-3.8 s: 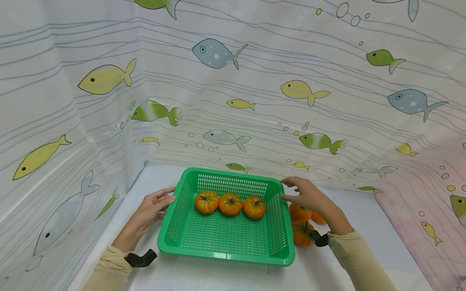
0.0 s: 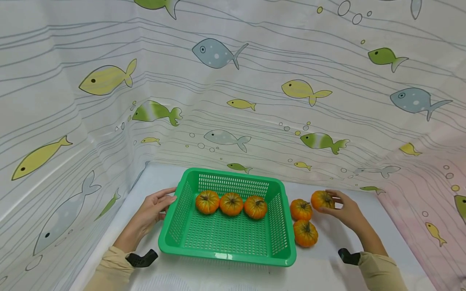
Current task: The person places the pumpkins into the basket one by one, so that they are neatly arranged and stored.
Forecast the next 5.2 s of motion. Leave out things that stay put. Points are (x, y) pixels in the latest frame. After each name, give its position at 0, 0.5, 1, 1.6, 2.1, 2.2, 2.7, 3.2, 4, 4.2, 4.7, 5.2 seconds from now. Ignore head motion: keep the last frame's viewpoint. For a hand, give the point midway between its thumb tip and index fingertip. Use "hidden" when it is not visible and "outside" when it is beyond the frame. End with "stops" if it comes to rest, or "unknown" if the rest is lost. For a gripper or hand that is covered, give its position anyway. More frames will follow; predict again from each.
small orange pumpkin: (322, 201) (317, 196) (307, 191) (288, 192) (275, 193) (271, 193) (257, 198) (246, 204) (219, 220) (214, 223) (206, 228) (205, 229)
right hand: (318, 200) (313, 194) (304, 190) (284, 192) (271, 194) (267, 194) (253, 199) (240, 204) (212, 222) (208, 224) (201, 230) (200, 231)

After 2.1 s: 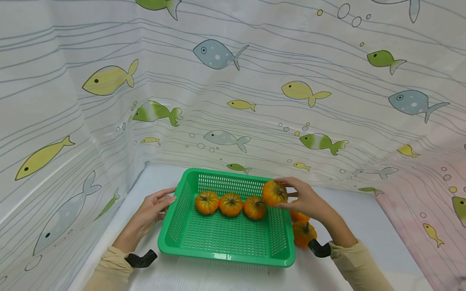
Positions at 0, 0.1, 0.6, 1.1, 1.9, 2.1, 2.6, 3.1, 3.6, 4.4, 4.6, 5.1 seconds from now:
small orange pumpkin: (275, 193) (271, 193) (257, 199) (245, 204) (219, 220) (214, 223) (206, 229) stops
right hand: (271, 194) (267, 195) (252, 200) (240, 204) (212, 222) (208, 224) (200, 230) (199, 231) (197, 231) (198, 229) (200, 227) (205, 221)

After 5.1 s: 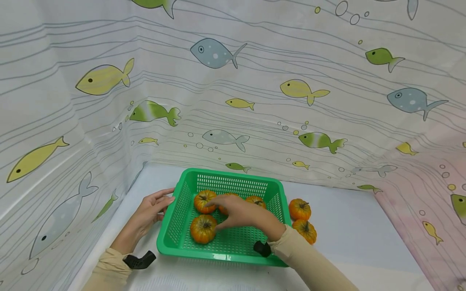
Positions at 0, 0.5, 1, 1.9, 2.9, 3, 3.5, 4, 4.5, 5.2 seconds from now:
right hand: (205, 220) (218, 208) (237, 202) (278, 207) (299, 222) (299, 223) (299, 228) (299, 229) (298, 228) (297, 225)

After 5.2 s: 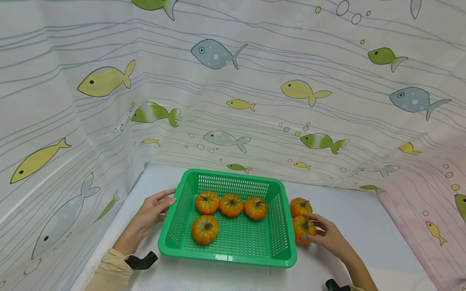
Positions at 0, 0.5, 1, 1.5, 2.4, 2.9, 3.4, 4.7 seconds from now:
small orange pumpkin: (304, 230) (300, 222) (295, 272) (295, 264) (305, 236) (309, 241) (308, 239) (306, 214)
right hand: (299, 225) (295, 218) (285, 234) (284, 260) (303, 236) (303, 237) (304, 234) (303, 211)

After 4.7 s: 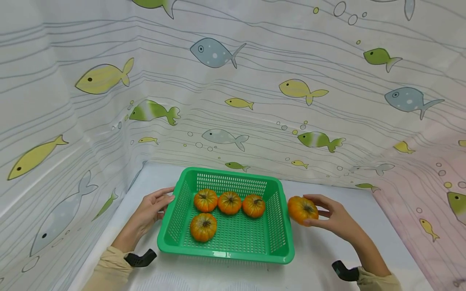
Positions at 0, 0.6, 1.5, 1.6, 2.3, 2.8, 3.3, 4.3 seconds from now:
small orange pumpkin: (304, 212) (281, 210) (252, 212) (248, 213) (232, 223) (229, 226) stops
right hand: (300, 208) (277, 208) (244, 213) (241, 214) (224, 223) (221, 229) (221, 230) (224, 226)

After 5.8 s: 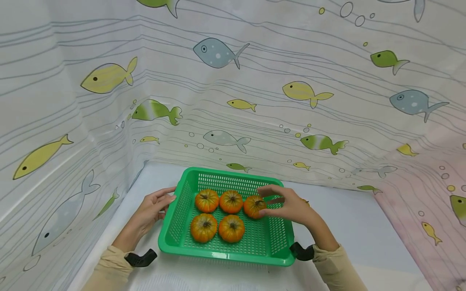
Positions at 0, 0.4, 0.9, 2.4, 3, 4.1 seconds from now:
right hand: (255, 203) (276, 200) (291, 204) (295, 206) stops

